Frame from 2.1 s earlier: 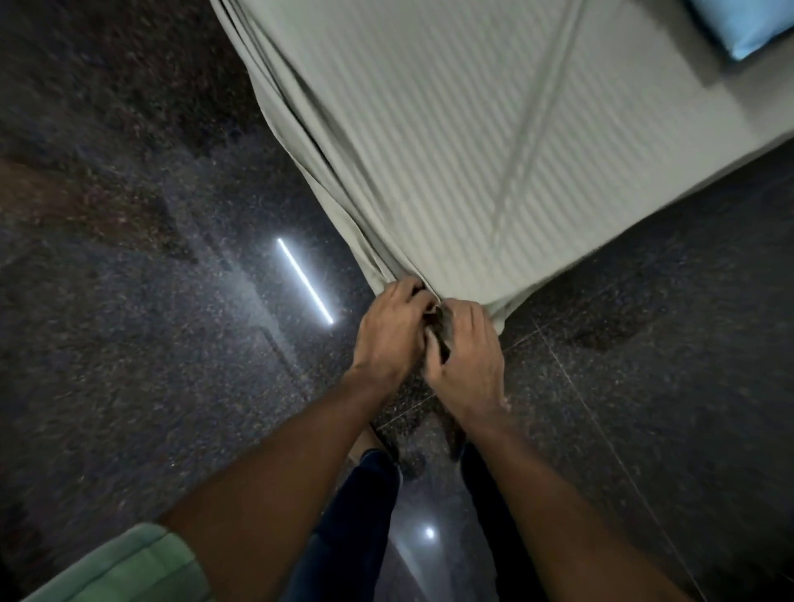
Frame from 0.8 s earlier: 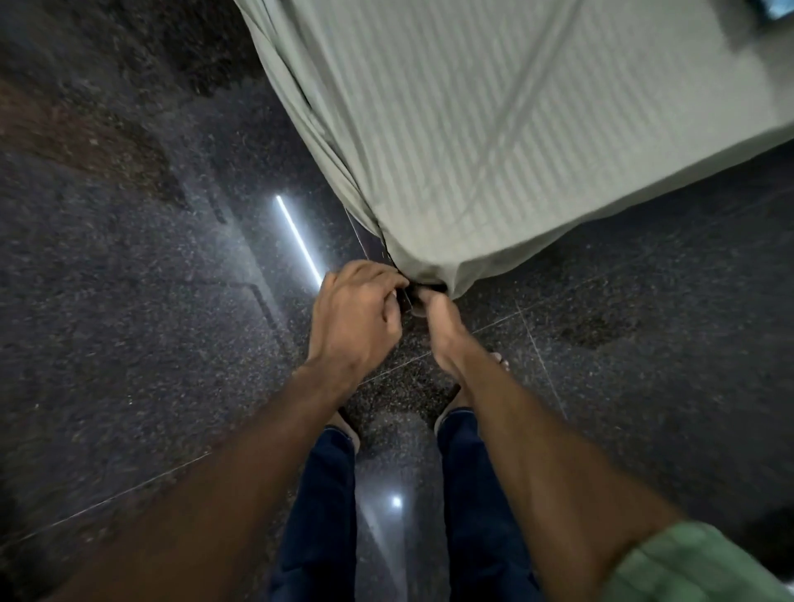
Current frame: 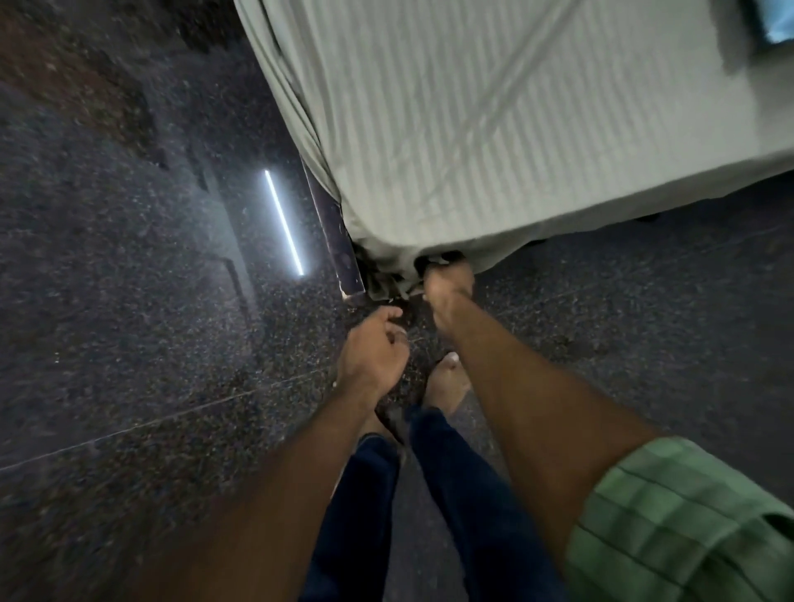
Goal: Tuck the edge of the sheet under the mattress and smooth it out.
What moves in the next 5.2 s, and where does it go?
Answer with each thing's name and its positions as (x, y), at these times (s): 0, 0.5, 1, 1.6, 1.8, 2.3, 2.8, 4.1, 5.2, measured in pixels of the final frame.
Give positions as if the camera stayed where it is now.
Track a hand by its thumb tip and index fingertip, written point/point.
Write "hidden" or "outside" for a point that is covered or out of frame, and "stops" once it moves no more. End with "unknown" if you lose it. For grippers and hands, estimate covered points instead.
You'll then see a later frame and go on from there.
pale green striped bedsheet: (496, 112) (484, 126) (477, 132) (491, 115) (491, 122) (479, 84) (479, 84) (479, 84) outside
left hand: (397, 327)/(405, 311) (386, 269)/(395, 247) (383, 266)/(390, 242) (400, 273)/(396, 263) (399, 270)/(416, 263) (458, 296)/(469, 301) outside outside outside
right hand: (429, 258)/(433, 252) (462, 255)/(452, 244) (442, 225)/(431, 225) (401, 277)/(388, 273) (398, 277)/(387, 279) (485, 290)/(470, 287) outside outside outside

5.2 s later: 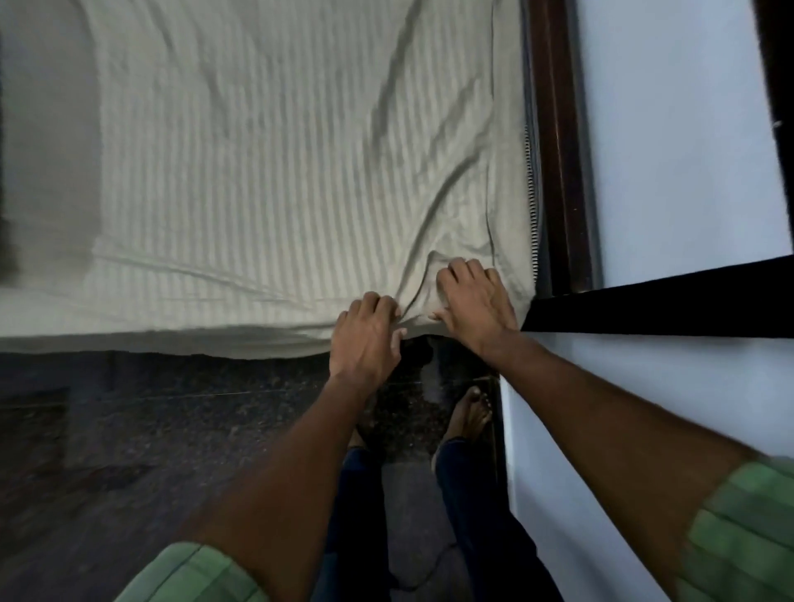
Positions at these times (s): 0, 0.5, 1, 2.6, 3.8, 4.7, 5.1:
pale green striped bedsheet: (273, 174) (310, 184) (329, 167) (370, 200) (361, 238) (380, 225) (342, 201)
left hand: (401, 334)/(393, 317) (451, 321)/(451, 317) (474, 291)/(483, 280) (436, 343)/(444, 334) (425, 351)/(440, 348) (500, 312)/(507, 306) (455, 330)/(467, 317)
right hand: (440, 322)/(448, 288) (498, 307)/(491, 307) (513, 304)/(515, 265) (510, 348)/(504, 336) (483, 350)/(479, 347) (508, 315)/(508, 312) (514, 334)/(514, 322)

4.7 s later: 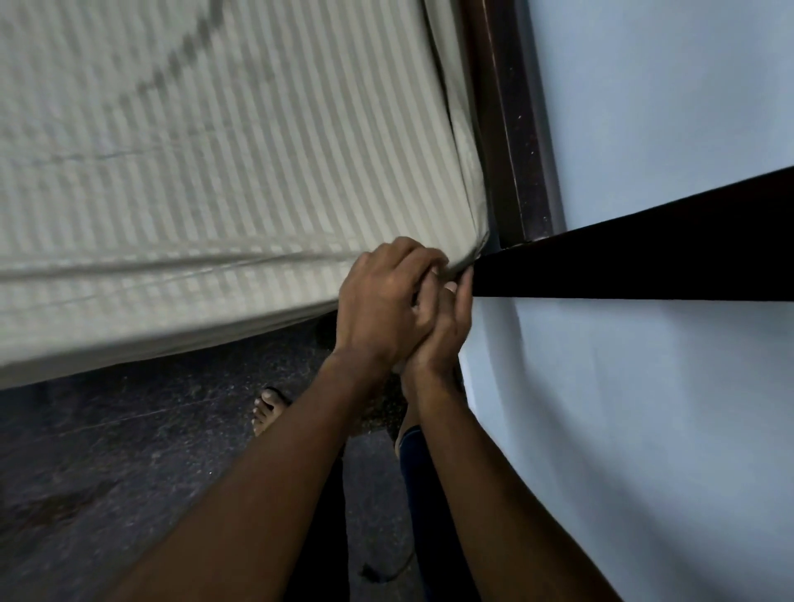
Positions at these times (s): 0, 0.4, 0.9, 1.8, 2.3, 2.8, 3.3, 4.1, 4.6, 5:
pale green striped bedsheet: (236, 161) (154, 123) outside outside outside outside outside (95, 233) (114, 237) (107, 230)
left hand: (428, 272)/(438, 263) (371, 305)/(386, 285) (117, 309)/(139, 287) outside outside outside outside (80, 350)/(99, 336) (58, 348)/(96, 309) (87, 350)/(114, 326)
right hand: (443, 274)/(445, 268) (452, 299)/(451, 282) (181, 306)/(167, 287) outside (70, 381)/(39, 388) outside (80, 426)/(72, 426) (243, 321)/(221, 318) (243, 303)/(214, 278) (245, 317)/(226, 301)

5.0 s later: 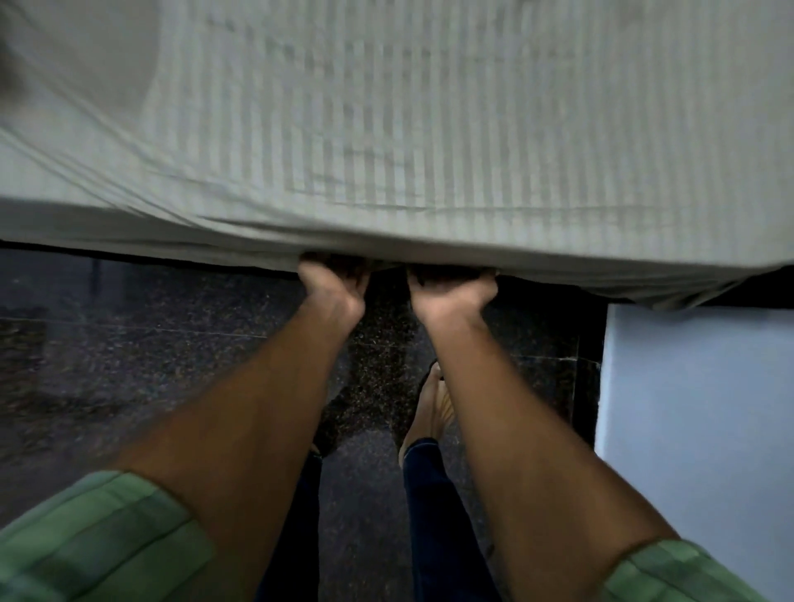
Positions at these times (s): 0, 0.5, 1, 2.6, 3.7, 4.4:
pale green striped bedsheet: (397, 130) (275, 54) (104, 33) (64, 132) outside outside
left hand: (318, 248)/(344, 232) (205, 231)/(205, 251) (7, 193)/outside (17, 218)/(81, 208) outside outside
right hand: (484, 258)/(455, 238) (234, 259)/(226, 254) (99, 199)/(92, 193) (189, 224)/(169, 205) outside outside

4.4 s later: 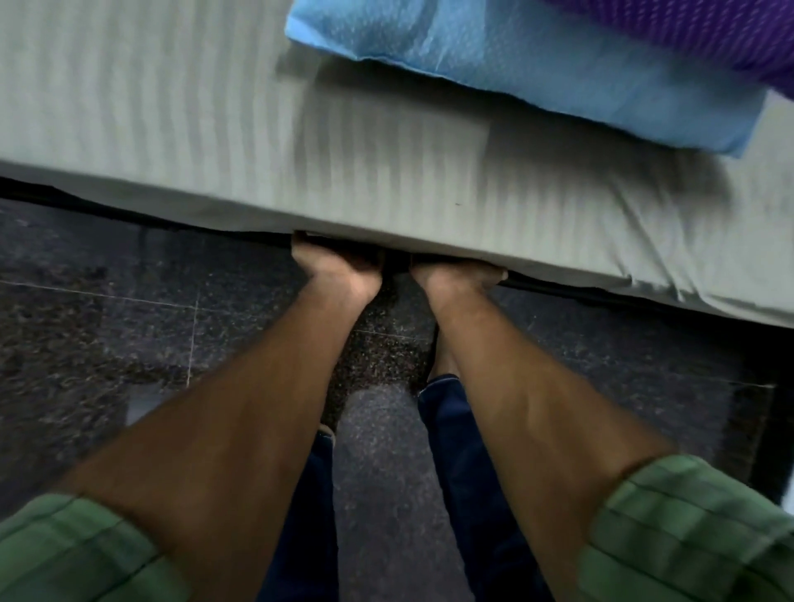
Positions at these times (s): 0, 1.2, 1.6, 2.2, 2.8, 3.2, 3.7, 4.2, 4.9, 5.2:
pale green striped bedsheet: (385, 168) (85, 20) (99, 12) (117, 3) outside outside outside outside outside outside
left hand: (311, 216)/(348, 195) (48, 165)/(121, 158) unknown
right hand: (505, 250)/(469, 224) (267, 207)/(263, 216) unknown

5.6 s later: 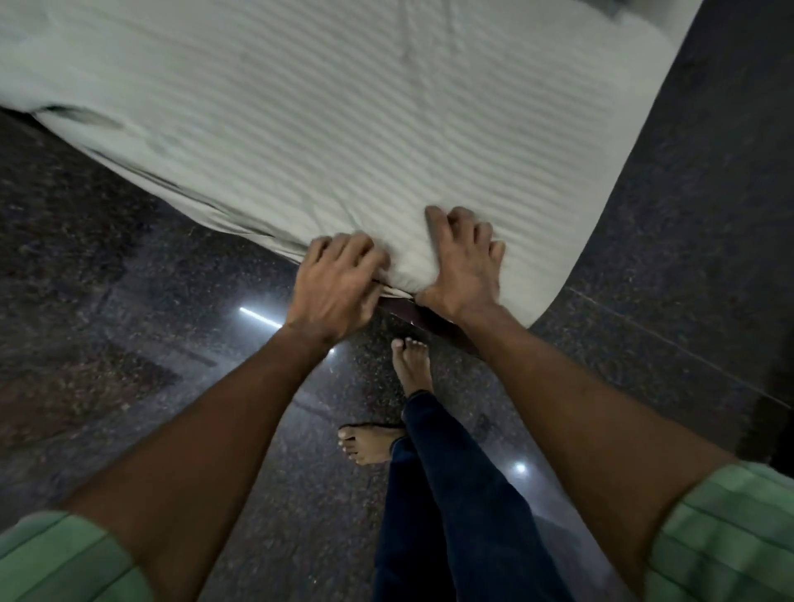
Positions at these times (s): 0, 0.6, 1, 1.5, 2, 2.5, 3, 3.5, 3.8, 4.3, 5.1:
pale green striped bedsheet: (372, 130) (364, 80) (341, 90) (295, 71) (305, 66) (276, 50) (281, 64) (253, 56) (257, 48) (262, 41) outside
left hand: (377, 286)/(379, 260) (402, 255)/(427, 169) (312, 254)/(364, 183) (294, 216)/(325, 174) (268, 206)/(310, 178) (203, 199)/(262, 153) (199, 152)/(232, 126) (162, 149)/(216, 138) (192, 163)/(216, 130) (196, 173)/(223, 124) (86, 115)/(97, 83)
right hand: (426, 300)/(433, 215) (400, 277)/(435, 200) (399, 275)/(427, 190) (314, 236)/(377, 177) (330, 246)/(383, 182) (264, 229)/(321, 163) (262, 203)/(297, 148) (216, 182)/(263, 129) (217, 178)/(264, 120) (202, 169)/(262, 115) (132, 122)/(184, 53)

